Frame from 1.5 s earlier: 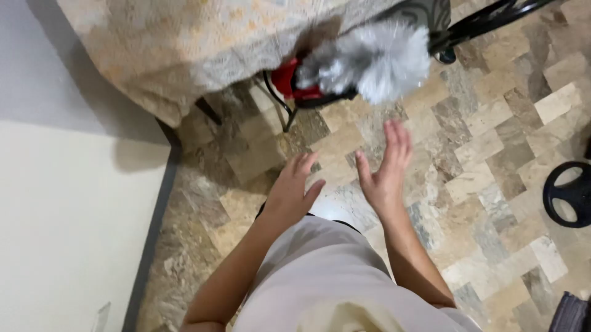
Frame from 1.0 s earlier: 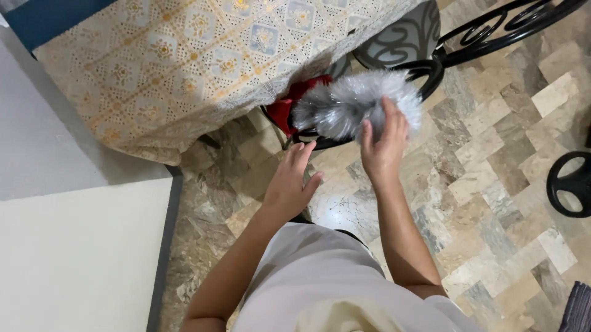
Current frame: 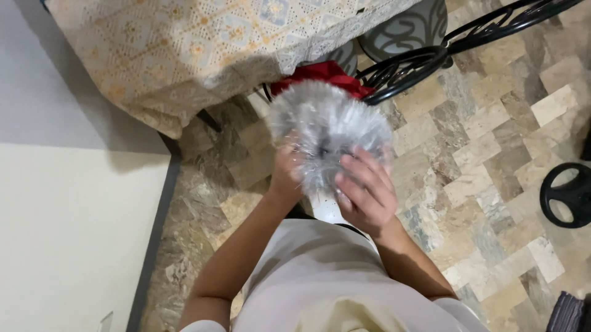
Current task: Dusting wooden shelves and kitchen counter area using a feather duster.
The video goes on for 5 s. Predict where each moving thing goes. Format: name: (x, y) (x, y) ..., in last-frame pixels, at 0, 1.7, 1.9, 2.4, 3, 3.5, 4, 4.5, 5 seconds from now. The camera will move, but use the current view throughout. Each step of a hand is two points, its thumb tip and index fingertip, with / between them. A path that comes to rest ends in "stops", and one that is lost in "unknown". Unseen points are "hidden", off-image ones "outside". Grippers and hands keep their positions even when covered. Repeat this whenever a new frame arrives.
gray feather duster: (328, 138) outside outside outside outside outside outside outside outside
left hand: (323, 157)/(328, 151) outside outside outside outside/(71, 316) outside outside outside outside/(6, 317)
right hand: (337, 185)/(333, 176) (214, 311)/(192, 306) (193, 315)/(155, 310) (164, 331)/outside outside unknown

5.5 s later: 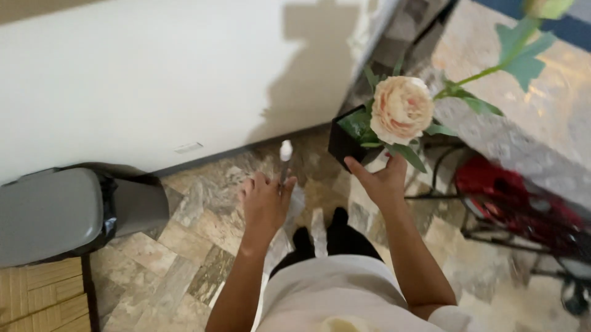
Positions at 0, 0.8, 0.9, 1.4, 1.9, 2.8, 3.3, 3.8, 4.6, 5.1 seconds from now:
gray feather duster: (290, 192) (350, 149) (357, 160) (332, 175) (300, 158) (348, 164) (344, 154) (347, 127) (357, 104) (342, 126)
artificial flower in black square vase: (356, 135) (412, 167) (416, 177) (396, 131) (390, 150) (382, 128) (374, 134) (375, 131) (369, 135) (376, 128)
left hand: (299, 179)/(280, 187) (261, 178)/(275, 174) (260, 179)/(273, 177) (229, 192)/(242, 190) (210, 199)/(219, 197) (334, 198)/(336, 195) (330, 171)/(334, 171) (333, 164)/(338, 159) (345, 147)/(351, 141) (342, 152)/(345, 148)
right hand: (343, 163)/(383, 136) (397, 177)/(424, 170) (396, 177)/(420, 171) (373, 169)/(401, 160) (376, 165)/(403, 154) (369, 149)/(405, 131) (364, 152)/(388, 139) (369, 153)/(393, 127) (362, 161)/(377, 136) (371, 151)/(390, 130)

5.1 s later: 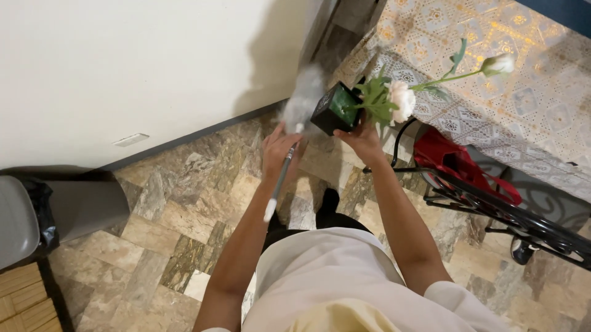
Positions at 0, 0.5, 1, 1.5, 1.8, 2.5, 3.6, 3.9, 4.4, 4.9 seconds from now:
gray feather duster: (301, 111) (319, 139) (368, 135) (395, 116) (397, 111) (402, 112) (294, 172) (229, 219) (92, 315) outside
artificial flower in black square vase: (338, 109) (382, 92) (455, 64) (468, 50) (466, 48) (462, 42) (462, 42) (462, 42) hidden hidden
left hand: (303, 140)/(306, 135) (314, 146)/(314, 143) (365, 142)/(366, 137) (394, 127)/(395, 122) (397, 121)/(398, 116) (404, 120)/(405, 116) (298, 187)/(296, 181) (240, 230)/(236, 224) outside/(135, 324) outside
right hand: (335, 134)/(355, 109) (369, 113)/(398, 97) (429, 86)/(460, 71) (445, 75)/(461, 69) (447, 73)/(470, 61) (433, 84)/(445, 82) (335, 143)/(334, 141) (261, 183)/(257, 181) (167, 232)/(153, 231) (93, 259)/(65, 268)

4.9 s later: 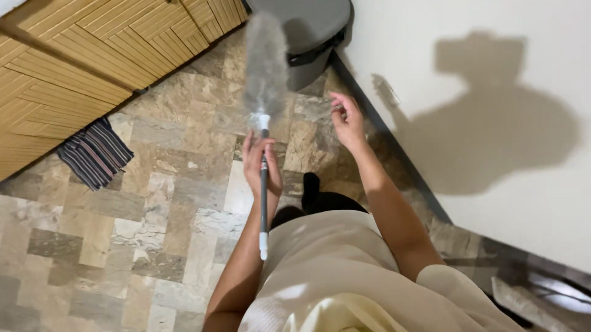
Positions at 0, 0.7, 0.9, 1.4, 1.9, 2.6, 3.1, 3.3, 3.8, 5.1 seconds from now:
gray feather duster: (265, 88) (217, 38) (213, 31) outside outside outside outside outside outside outside
left hand: (268, 146)/(277, 142) (221, 59)/(223, 53) (213, 43)/(216, 44) (216, 12)/(218, 5) outside outside outside outside outside (305, 23)/outside
right hand: (335, 112)/(330, 95) (289, 45)/(287, 29) (284, 28)/(283, 14) (272, 11)/outside outside (287, 8)/outside (305, 0)/outside (303, 15)/outside (285, 29)/(285, 24) (314, 71)/(311, 68)

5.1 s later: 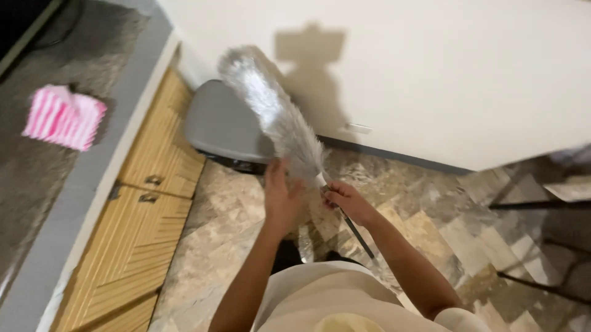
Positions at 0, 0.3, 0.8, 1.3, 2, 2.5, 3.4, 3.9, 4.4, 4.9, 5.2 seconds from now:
gray feather duster: (282, 124) (312, 114) (462, 61) outside outside outside outside outside outside outside outside
left hand: (304, 179)/(287, 157) (358, 157)/(333, 143) (469, 149)/(455, 121) (522, 116)/(536, 72) outside outside outside outside outside outside outside
right hand: (326, 194)/(322, 195) (365, 211)/(363, 207) (466, 177)/(478, 160) outside outside outside outside outside outside outside outside

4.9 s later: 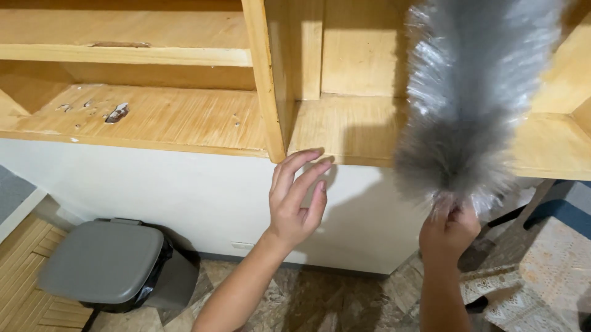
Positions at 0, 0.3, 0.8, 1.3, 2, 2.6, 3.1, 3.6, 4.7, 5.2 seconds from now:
gray feather duster: (469, 101) (335, 113) (356, 121) (372, 116) (314, 126) (337, 125) (287, 122) (312, 129) (364, 117) (393, 101)
left hand: (324, 177)/(331, 161) (314, 178)/(318, 162) (304, 180)/(304, 161) (305, 183)/(305, 162) (329, 209)/(311, 178) (302, 232)/(283, 190) (232, 244)/(241, 197) (291, 229)/(289, 195) (339, 247)/(350, 206) (369, 242)/(387, 203)
right hand: (445, 197)/(436, 213) (415, 201)/(418, 194) (417, 207)/(436, 184) (428, 210)/(451, 187) (356, 248)/(371, 225) (279, 248)/(275, 237) (335, 251)/(329, 232) (403, 253)/(397, 239) (428, 273)/(421, 259) (466, 250)/(466, 222)

